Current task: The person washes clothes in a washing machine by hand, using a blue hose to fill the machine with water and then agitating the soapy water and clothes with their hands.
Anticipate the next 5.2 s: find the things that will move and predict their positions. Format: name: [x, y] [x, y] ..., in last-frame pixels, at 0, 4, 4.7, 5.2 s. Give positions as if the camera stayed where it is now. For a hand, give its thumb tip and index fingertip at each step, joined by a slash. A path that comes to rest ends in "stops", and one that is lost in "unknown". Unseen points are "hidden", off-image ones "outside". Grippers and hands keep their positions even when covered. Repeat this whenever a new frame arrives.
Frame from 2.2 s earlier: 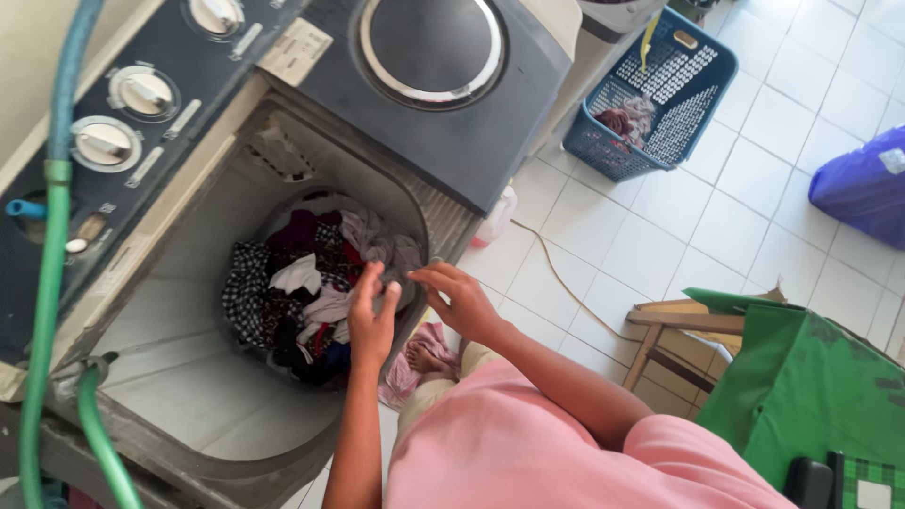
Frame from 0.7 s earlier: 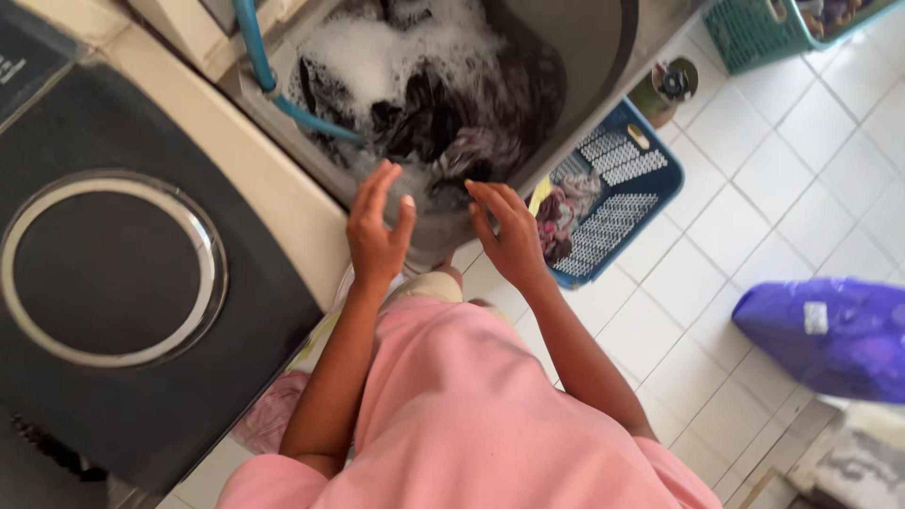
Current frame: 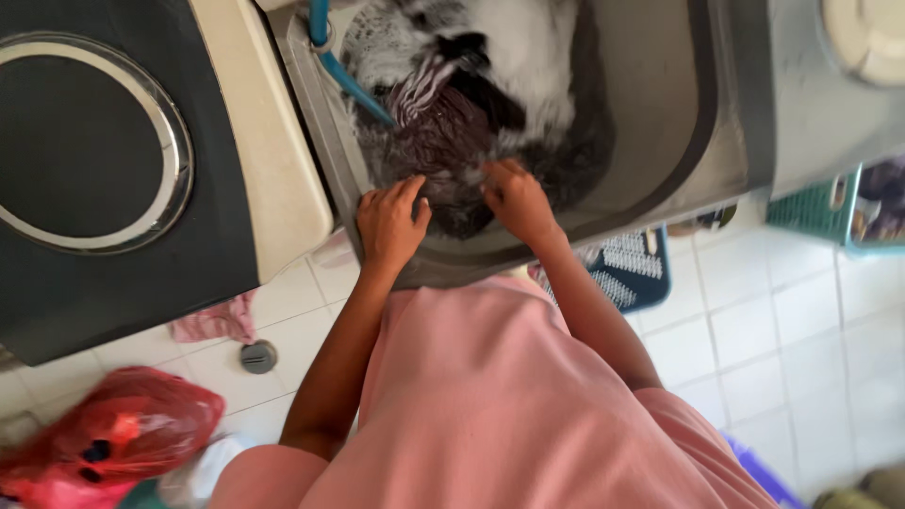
blue hose: [330, 62] [606, 20] [561, 147] [341, 142]
left hand: [423, 197]/[419, 177] [451, 87]/[448, 77] [369, 106]/[360, 103] [129, 76]/[85, 58]
right hand: [486, 188]/[485, 168] outside [740, 67]/[697, 88] [612, 56]/[569, 78]

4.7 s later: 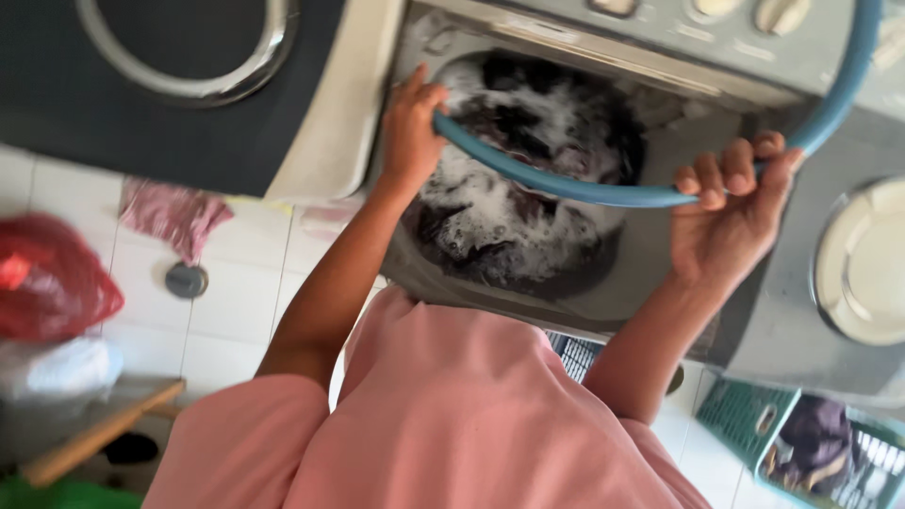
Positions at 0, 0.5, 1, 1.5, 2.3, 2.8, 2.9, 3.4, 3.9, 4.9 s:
blue hose: [629, 197] [471, 135] [408, 24] [346, 38] [134, 10] hidden hidden hidden hidden hidden
load of wet dark clothes: [526, 163] [526, 163] [526, 163] [526, 163] [526, 163] [482, 133] [485, 133] [493, 149] [497, 164] [491, 180]
left hand: [444, 118]/[439, 113] [263, 30]/[239, 4] outside [165, 20]/outside [451, 164]/[446, 133] [467, 190]/[460, 157] [468, 199]/[461, 165] [481, 209]/[485, 163] [457, 259]/[477, 232] [436, 253]/[435, 234]
right hand: [802, 168]/[763, 175] [707, 128]/[666, 137] outside [361, 24]/[360, 38] [516, 159]/[526, 149] [515, 193]/[533, 171] [512, 196]/[533, 168] [504, 240]/[517, 206] [504, 223]/[533, 184] [483, 261]/[480, 231]

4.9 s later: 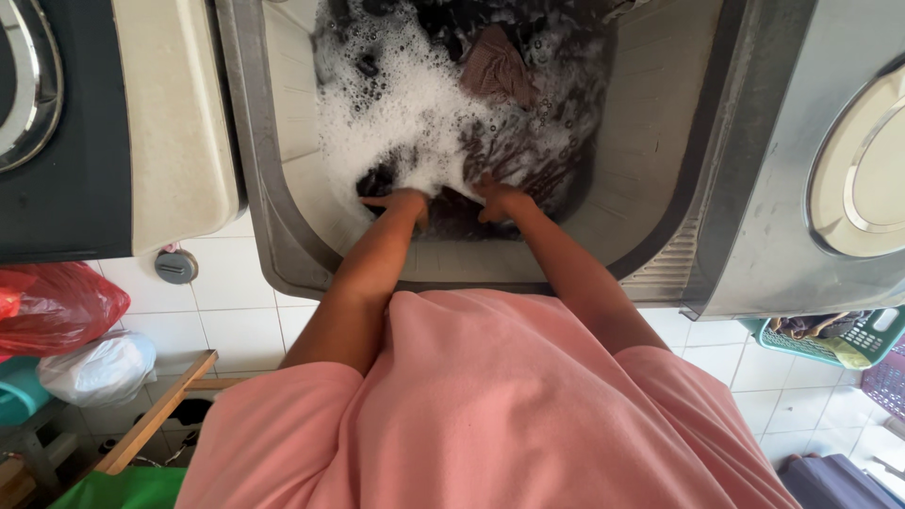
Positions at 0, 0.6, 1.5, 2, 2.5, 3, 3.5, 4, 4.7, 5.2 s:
load of wet dark clothes: [474, 134] [468, 124] [461, 129] [456, 130] [458, 119] [465, 100] [476, 103] [461, 114] [467, 106] [469, 131]
left hand: [428, 229]/[423, 203] [436, 232]/[448, 189] [467, 219]/[479, 170] [432, 237]/[439, 192] [451, 205]/[452, 150] [471, 226]/[488, 171] [469, 218]/[484, 157] [462, 242]/[473, 184] [452, 218]/[468, 162] [461, 212]/[460, 159]
right hand: [483, 221]/[474, 185] [496, 162]/[496, 148] [526, 162]/[543, 133] [513, 147]/[522, 126] [495, 182]/[500, 156] [509, 130]/[514, 108] [509, 208]/[516, 172] [514, 155]/[512, 115] [487, 196]/[485, 181] [525, 168]/[519, 143]

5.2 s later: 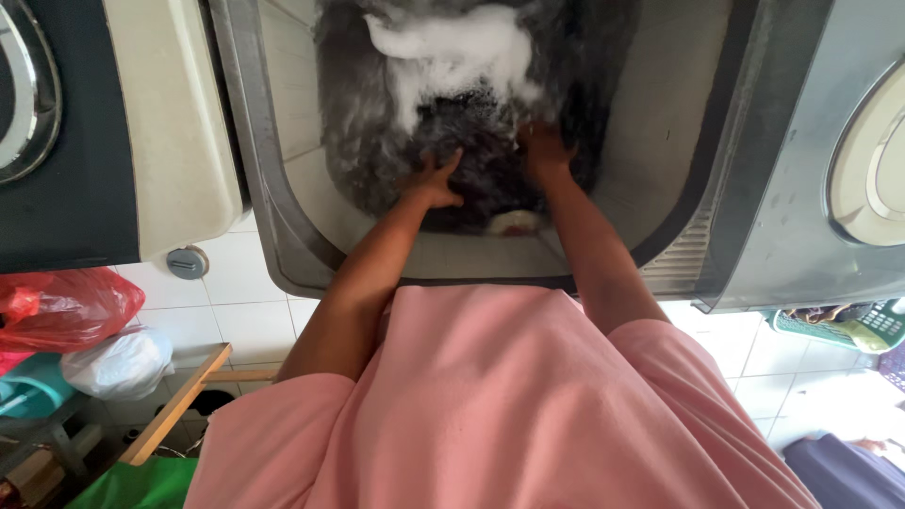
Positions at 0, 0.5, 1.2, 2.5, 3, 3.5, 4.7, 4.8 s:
load of wet dark clothes: [467, 124] [452, 113] [464, 95] [469, 95] [472, 97] [472, 98] [456, 104] [458, 107]
left hand: [464, 205]/[461, 151] [453, 237]/[437, 213] [460, 189]/[469, 134] [424, 234]/[433, 197] [447, 219]/[453, 182] [464, 203]/[488, 154] [443, 192]/[464, 142] [453, 188]/[476, 138]
right hand: [529, 157]/[522, 131] [482, 172]/[481, 162] [479, 207]/[480, 194] [484, 183]/[485, 166] [519, 176]/[505, 142] [517, 142]/[520, 106] [490, 188]/[511, 161] [506, 166]/[526, 129]

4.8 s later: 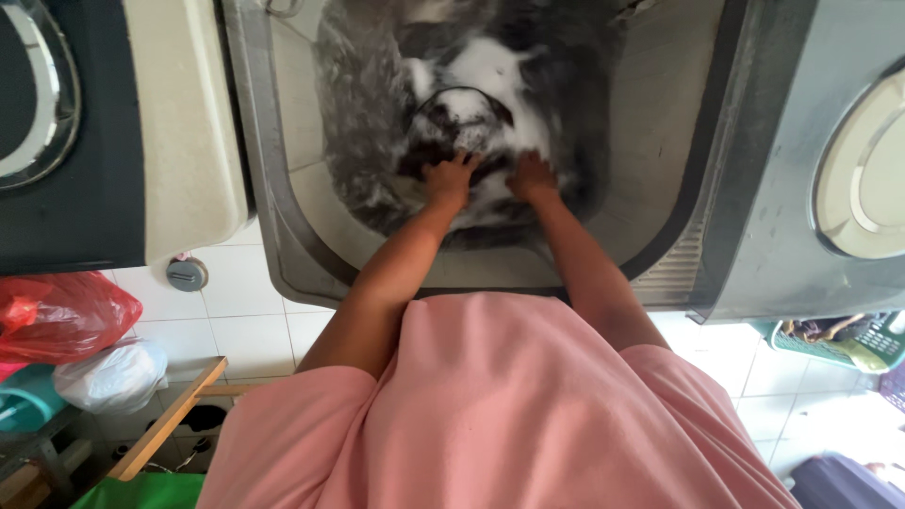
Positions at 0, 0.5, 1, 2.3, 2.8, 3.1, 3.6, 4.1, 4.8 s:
load of wet dark clothes: [460, 124] [472, 112] [454, 119] [470, 134] [478, 126] [485, 117] [485, 118] [488, 117] [484, 138]
beige garment: [391, 165] [391, 165] [391, 165] [482, 124] [475, 122] [466, 131] [469, 138] [453, 144] [444, 125]
left hand: [454, 202]/[477, 154] [454, 192]/[462, 138] [444, 186]/[454, 120] [458, 159]/[469, 125] [430, 201]/[442, 163] [429, 192]/[430, 179] [436, 208]/[455, 177] [428, 200]/[438, 171] [421, 244]/[434, 202]
right hand: [506, 182]/[525, 146] [500, 175]/[485, 131] [512, 189]/[494, 162] [506, 198]/[498, 177] [516, 149]/[508, 135] [486, 200]/[473, 168] [471, 197]/[476, 196] [525, 191]/[525, 160] [493, 146]/[488, 112]

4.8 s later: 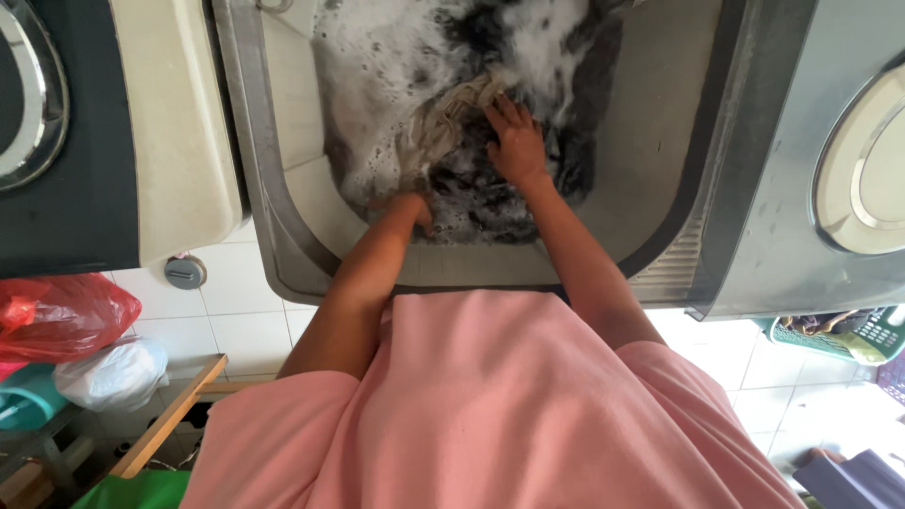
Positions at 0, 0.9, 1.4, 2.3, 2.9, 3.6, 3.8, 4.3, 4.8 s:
load of wet dark clothes: [484, 134] [458, 120] [468, 116] [442, 120] [467, 124] [474, 146] [468, 152] [453, 162] [434, 139]
beige garment: [441, 124] [461, 118] [461, 118] hidden hidden hidden hidden hidden hidden
left hand: [421, 242]/[433, 199] [433, 243]/[434, 200] [477, 217]/[490, 152] [462, 210]/[459, 145] [449, 234]/[446, 190] [472, 219]/[478, 146] [454, 209]/[453, 139] [417, 199]/[429, 145] [422, 199]/[439, 177]
right hand: [492, 142]/[487, 108] [502, 156]/[498, 115] [506, 195]/[507, 180] [527, 216]/[528, 202] [510, 157]/[501, 109] [462, 191]/[453, 163] [452, 191]/[434, 164] [496, 191]/[492, 147] [487, 194]/[488, 182]

